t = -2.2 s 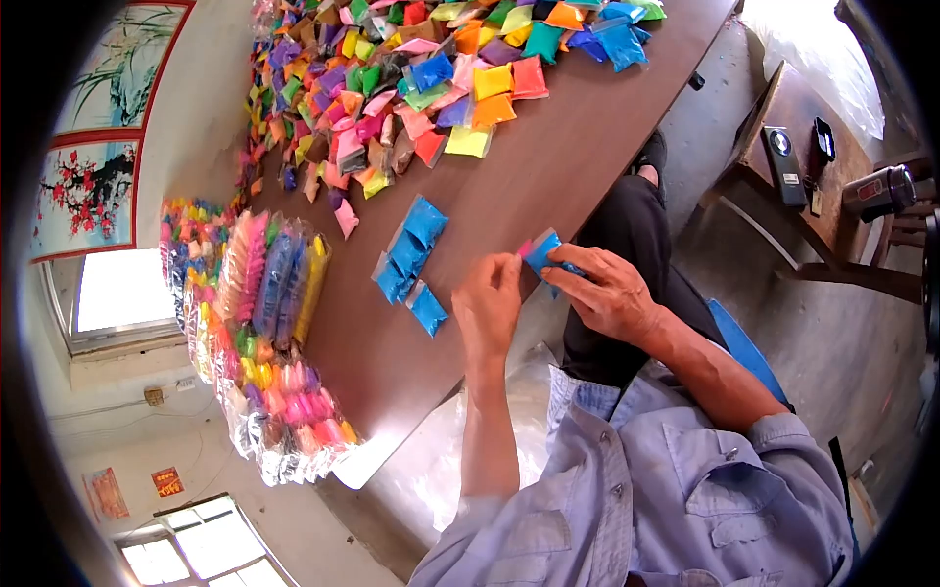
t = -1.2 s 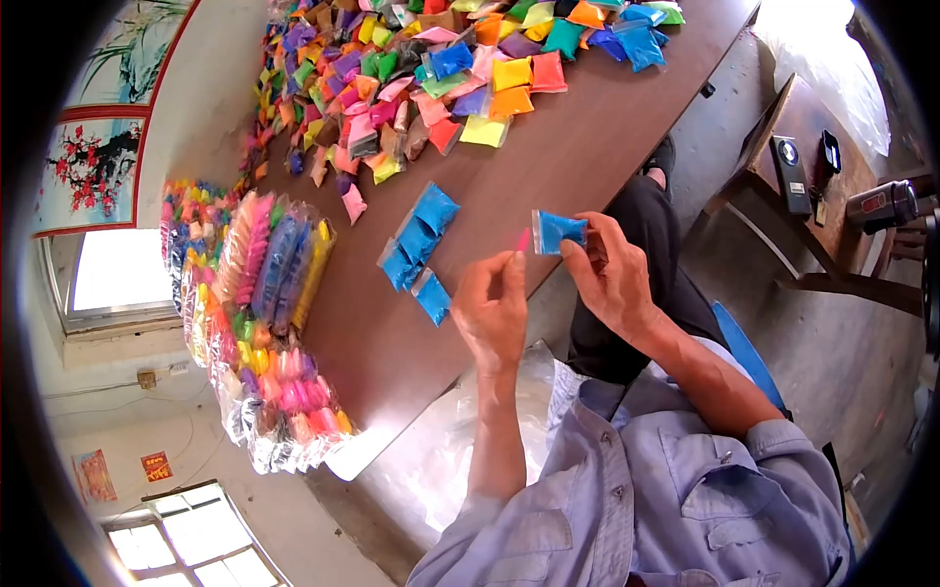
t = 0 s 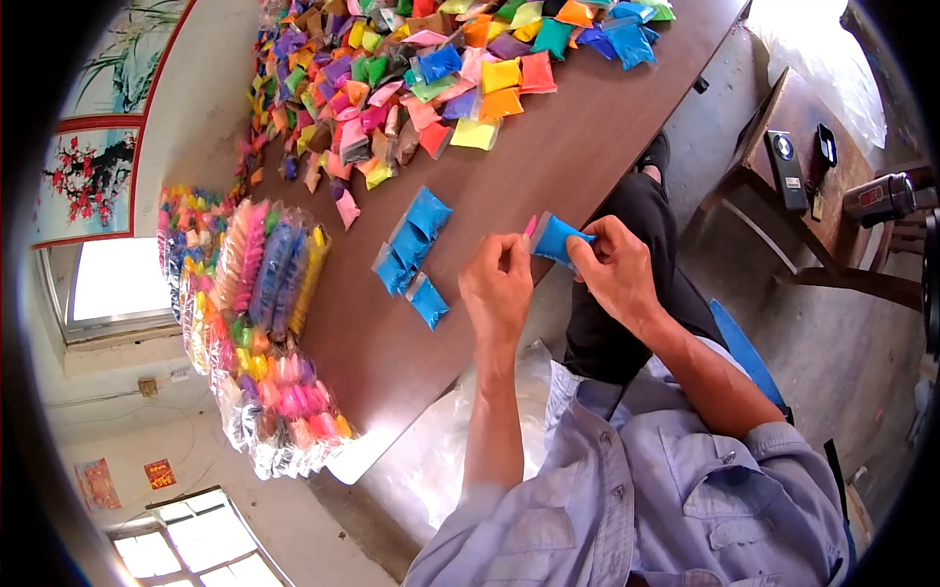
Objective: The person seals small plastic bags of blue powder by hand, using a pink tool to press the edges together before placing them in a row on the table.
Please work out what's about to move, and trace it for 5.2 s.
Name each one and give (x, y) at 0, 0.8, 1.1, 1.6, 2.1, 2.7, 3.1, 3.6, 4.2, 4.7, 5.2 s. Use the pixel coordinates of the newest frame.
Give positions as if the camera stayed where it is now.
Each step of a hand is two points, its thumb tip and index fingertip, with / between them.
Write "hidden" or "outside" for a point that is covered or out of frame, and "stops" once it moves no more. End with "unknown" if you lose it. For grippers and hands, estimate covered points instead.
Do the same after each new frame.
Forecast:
small bag of blue powder: (557, 239) (562, 227) (561, 223) (563, 225) (555, 235) (654, 64) (574, 161) (613, 189) (600, 201) (733, 76) (688, 150)
pink plastic tool: (529, 229) (530, 229) (557, 246) (543, 234) (488, 242) (482, 271) stops
left hand: (527, 240)/(520, 246) (525, 239)/(519, 244) (551, 257)/(543, 261) (537, 242)/(531, 248) (490, 251)/(484, 252) (481, 283)/(476, 282) stops
right hand: (572, 241)/(585, 241) (570, 237)/(583, 245) (574, 233)/(585, 243) (572, 236)/(585, 243) (566, 240)/(582, 239) (631, 78)/(648, 75) (567, 164)/(580, 158) (602, 187)/(615, 182) (580, 212)/(592, 201) (722, 87)/(727, 84) (665, 137)/(664, 142)

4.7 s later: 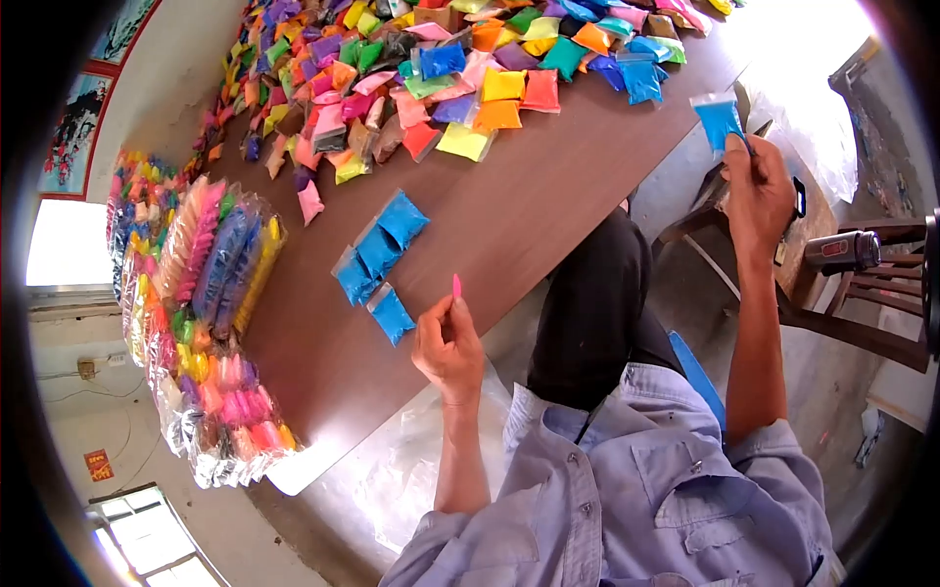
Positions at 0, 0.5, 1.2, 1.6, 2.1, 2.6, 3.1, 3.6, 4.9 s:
small bag of blue powder: (718, 122) (660, 185) (577, 254) (538, 284) (538, 284) (538, 284) (538, 284) (538, 284) (616, 237)
left hand: (459, 300)/(451, 301) (456, 300)/(451, 300) (456, 298)/(448, 300) (466, 288)/(462, 289) (461, 289)/(455, 288) (460, 286)/(450, 278) (611, 298)/(604, 294) (558, 307)/(553, 309) (614, 250)/(611, 237)
right hand: (731, 142)/(734, 139) (679, 184)/(674, 187) (705, 217)/(691, 230) (741, 254)/(729, 265) (702, 320)/(701, 326) (703, 345)/(702, 361) (701, 348)/(703, 353) stops

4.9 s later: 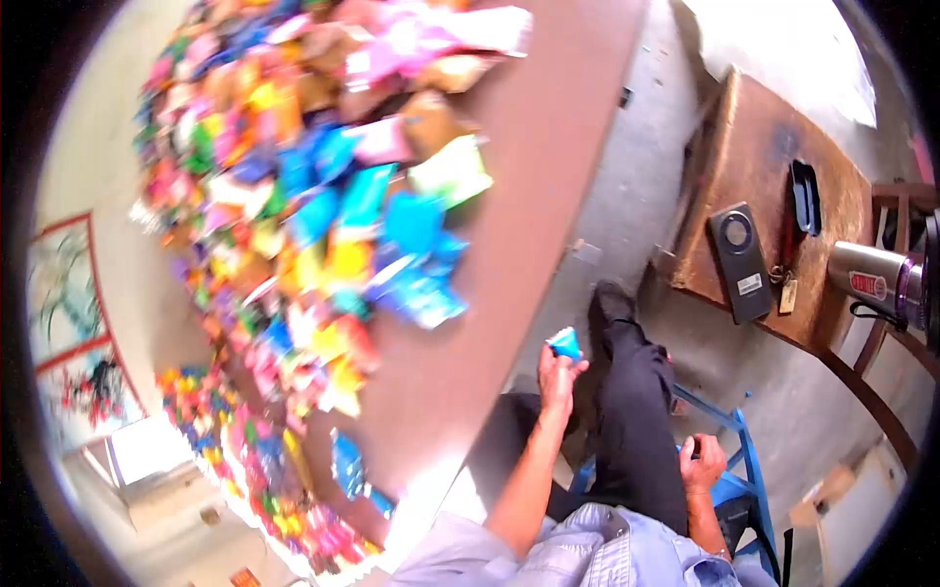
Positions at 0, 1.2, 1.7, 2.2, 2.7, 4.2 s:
small bag of blue powder: (564, 345) (428, 562) (450, 552) (458, 543) (458, 545) (472, 555)
left hand: (568, 356)/(565, 336) (424, 566)/(429, 551) (441, 543)/(452, 535) (459, 540)/(470, 531) (465, 546)/(478, 537) (459, 545)/(469, 536)
right hand: (690, 440)/(694, 440) (440, 546)/(435, 540) (456, 538)/(457, 531) (466, 535)/(465, 529) (469, 536)/(466, 529) (476, 540)/(473, 533)

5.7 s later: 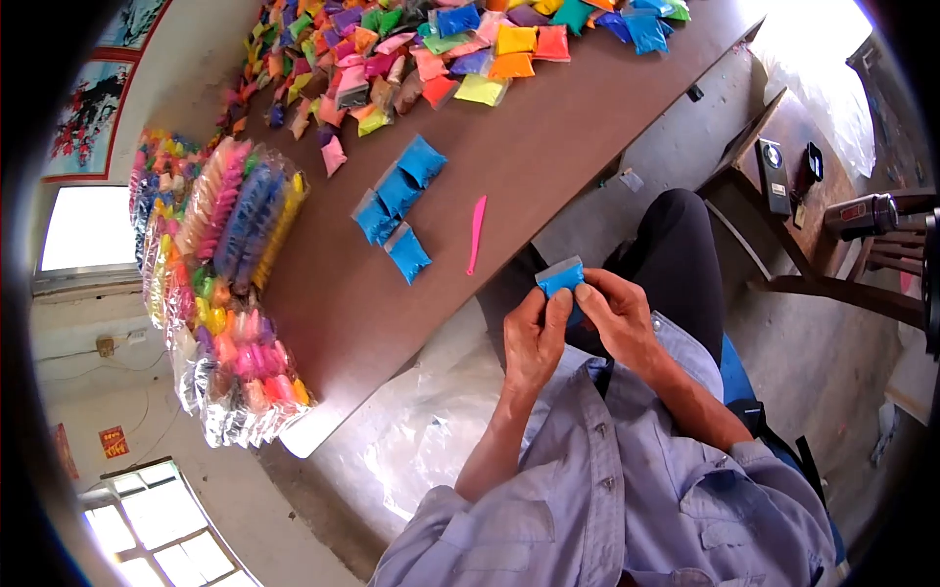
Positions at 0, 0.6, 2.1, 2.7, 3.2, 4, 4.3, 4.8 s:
small bag of blue powder: (561, 283) (569, 277) (537, 336) (533, 366) (574, 289) (600, 230) (591, 239) (603, 245)
left hand: (564, 289)/(566, 301) (578, 297)/(573, 309) (522, 335)/(533, 340) (515, 349)/(517, 358) (553, 263)/(557, 271) (607, 238)/(598, 244) (590, 252)/(579, 251) (601, 254)/(590, 253)
right hand: (579, 287)/(567, 281) (590, 281)/(573, 280) (547, 349)/(536, 311) (541, 383)/(547, 348) (590, 297)/(582, 277) (618, 234)/(601, 232) (611, 245)/(594, 238) (618, 248)/(605, 245)

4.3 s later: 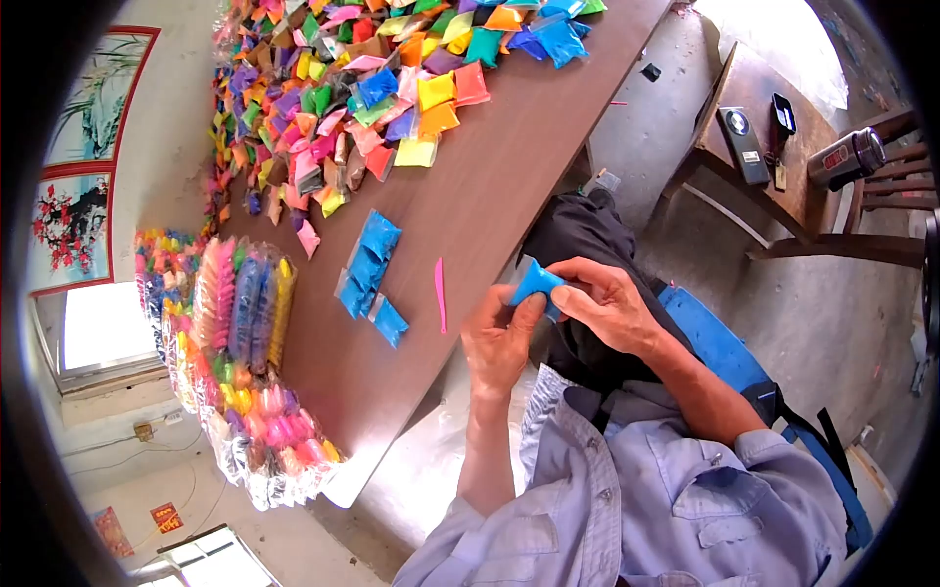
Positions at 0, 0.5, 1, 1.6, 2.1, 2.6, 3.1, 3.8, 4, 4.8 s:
small bag of blue powder: (536, 285) (549, 288) (555, 276) (556, 273) (553, 286) (554, 299) (560, 300) (554, 288) (553, 281) (553, 275)
left hand: (537, 298)/(529, 296) (546, 299)/(541, 296) (564, 295)/(562, 299) (568, 295)/(567, 297) (549, 290)/(555, 304) (539, 292)/(546, 306) (540, 288)/(551, 306) (549, 293)/(554, 307) (556, 296)/(560, 302) (561, 296)/(557, 288)
right hand: (554, 288)/(540, 282) (563, 289)/(552, 287) (572, 272)/(561, 273) (577, 268)/(567, 268) (569, 282)/(566, 276) (566, 289)/(566, 287) (569, 284)/(572, 288) (569, 287)/(565, 273) (572, 283)/(568, 266) (574, 282)/(571, 258)

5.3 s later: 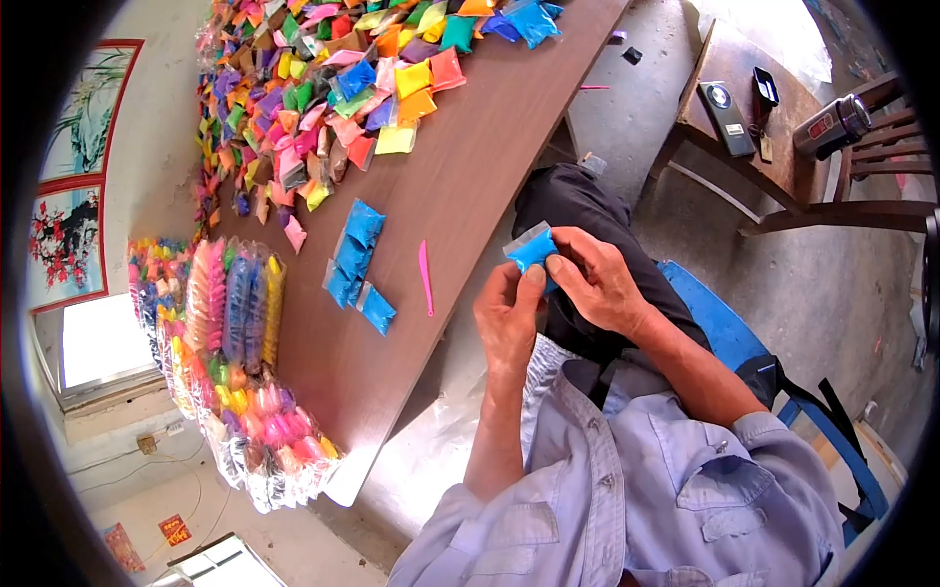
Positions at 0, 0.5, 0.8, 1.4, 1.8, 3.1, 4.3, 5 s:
small bag of blue powder: (533, 252) (533, 265) (535, 269) (530, 267) (528, 266) (511, 206) (573, 177) (602, 167)
pink plastic tool: (426, 276) (426, 276) (426, 276) (426, 276) (426, 276) (494, 195) (465, 214) (483, 197)
left hand: (535, 266)/(537, 273) (523, 265)/(529, 270) (520, 268)/(523, 266) (512, 267)/(519, 274) (497, 266)/(512, 280) (491, 215)/(487, 205) (464, 234)/(461, 236) (479, 206)/(477, 210)
right hand: (552, 261)/(548, 239) (547, 262)/(544, 253) (547, 263)/(545, 261) (539, 281)/(537, 256) (539, 277)/(536, 248) (516, 203)/(528, 190) (591, 173)/(584, 170) (625, 166)/(609, 157)

